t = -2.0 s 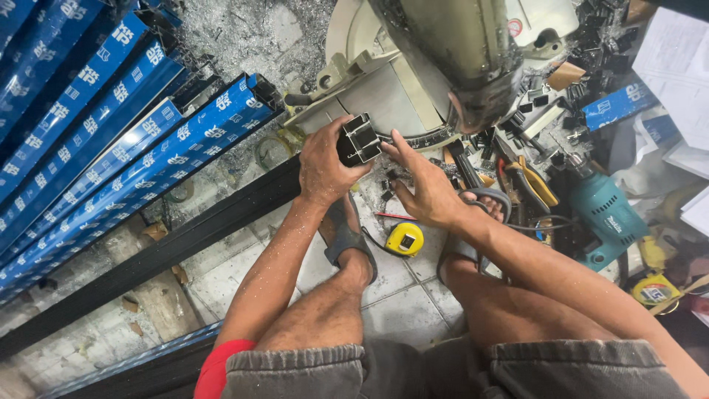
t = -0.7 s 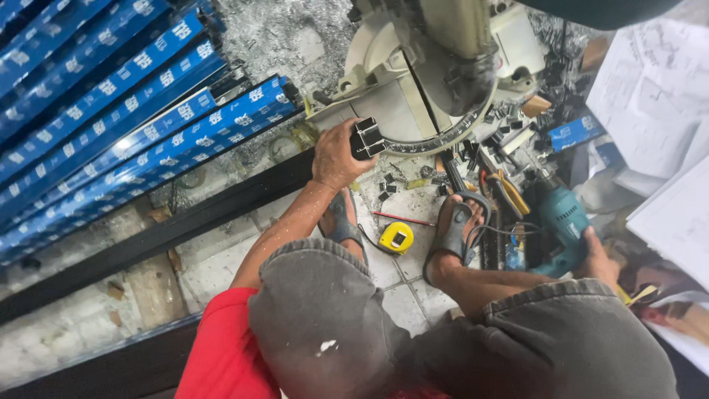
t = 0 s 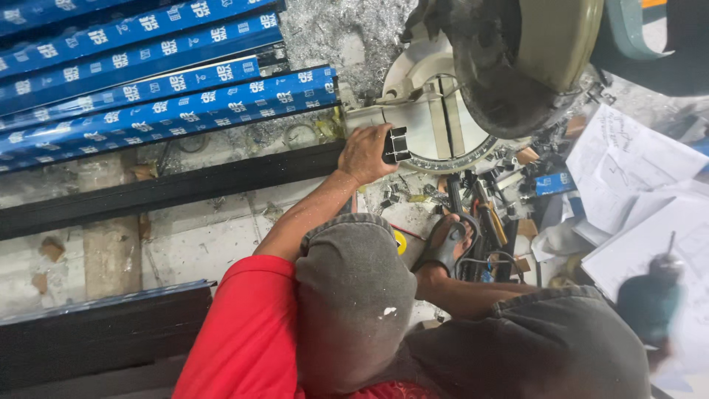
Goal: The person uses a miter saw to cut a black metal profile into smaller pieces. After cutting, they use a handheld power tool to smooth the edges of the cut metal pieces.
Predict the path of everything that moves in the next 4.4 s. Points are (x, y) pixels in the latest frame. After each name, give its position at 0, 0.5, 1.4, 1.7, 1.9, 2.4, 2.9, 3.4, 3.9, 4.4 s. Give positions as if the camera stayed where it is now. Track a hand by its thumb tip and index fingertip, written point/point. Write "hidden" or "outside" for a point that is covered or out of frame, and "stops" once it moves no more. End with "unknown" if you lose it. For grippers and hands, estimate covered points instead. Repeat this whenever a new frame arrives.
teal electric drill: (649, 305) (598, 263) (429, 126) (421, 127) (420, 127) (417, 131) stops

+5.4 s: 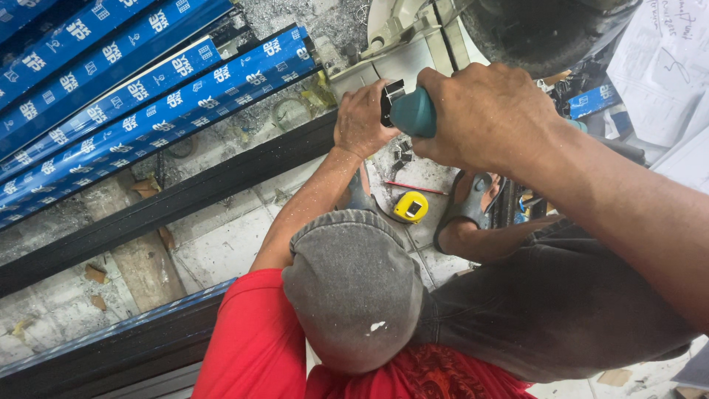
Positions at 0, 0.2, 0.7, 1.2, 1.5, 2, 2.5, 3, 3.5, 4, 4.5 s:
teal electric drill: (415, 113) (416, 113) (415, 113) (418, 113) (414, 113) (435, 99) (450, 78) (436, 80) (427, 80) (409, 85) (406, 86)
left hand: (406, 124)/(387, 83) (406, 123)/(387, 83) (406, 123)/(386, 83) (403, 124)/(386, 82) (402, 124)/(383, 82) (405, 123)/(386, 81) (402, 124)/(389, 80) (403, 122)/(389, 80) (401, 122)/(387, 80) (389, 117)/(388, 82) (393, 115)/(389, 84)
right hand: (418, 146)/(438, 103) (418, 148)/(438, 104) (419, 147)/(437, 105) (423, 143)/(438, 111) (419, 142)/(434, 111) (444, 127)/(466, 100) (453, 104)/(481, 68) (440, 107)/(467, 73) (424, 109)/(453, 68) (407, 111)/(431, 73) (409, 108)/(428, 73)

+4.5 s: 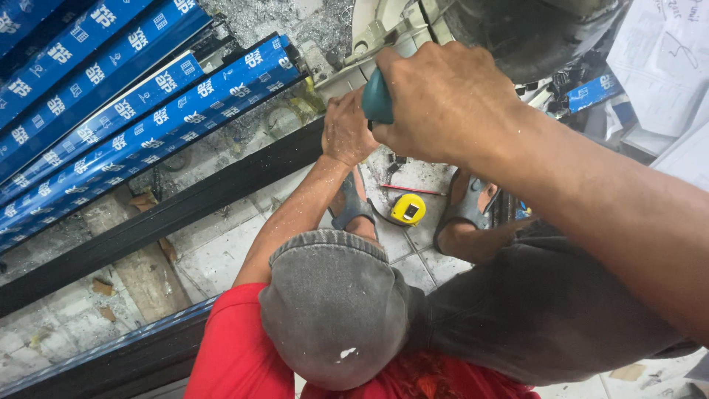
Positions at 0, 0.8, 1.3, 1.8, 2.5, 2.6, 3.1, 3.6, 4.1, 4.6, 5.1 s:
teal electric drill: (379, 100) (384, 97) (383, 96) (383, 98) (384, 106) (383, 100) (384, 106) (435, 113) (403, 113) (388, 125) (398, 119)
short black metal profile piece: hidden hidden hidden hidden hidden hidden (373, 119) (372, 108) (264, 134) stops
left hand: (380, 120)/(374, 89) (376, 127)/(374, 117) (378, 121)/(374, 116) (382, 121)/(375, 109) (379, 123)/(375, 104) (383, 124)/(375, 96) (392, 132)/(373, 86) (393, 130)/(362, 84) (292, 142)/(241, 128) stops
right hand: (383, 124)/(402, 84) (384, 129)/(404, 79) (385, 127)/(404, 79) (387, 129)/(404, 80) (380, 138)/(404, 94) (387, 134)/(404, 90) (390, 133)/(402, 96) (430, 156)/(449, 78) (399, 148)/(428, 95) (382, 156)/(411, 109) (388, 138)/(420, 109)

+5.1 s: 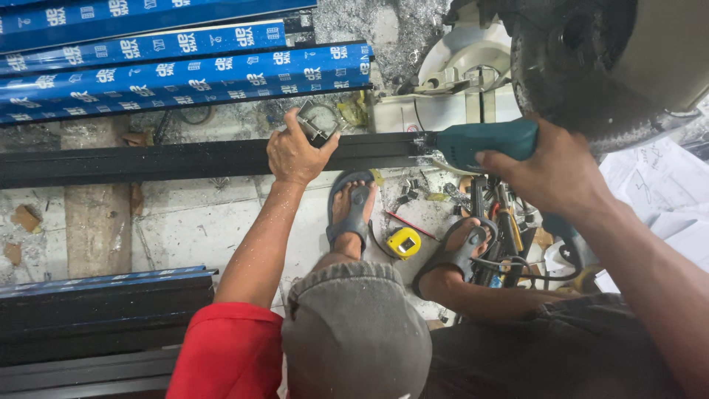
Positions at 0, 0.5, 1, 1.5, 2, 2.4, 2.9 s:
teal electric drill: (490, 144) (440, 156) (490, 142) (486, 159) (481, 156) (458, 171) (483, 152)
right hand: (480, 155)/(506, 144) (437, 181)/(454, 143) (479, 162)/(514, 135) (476, 184)/(507, 160) (472, 177)/(500, 148) (455, 198)/(477, 162) (474, 175)/(512, 150)

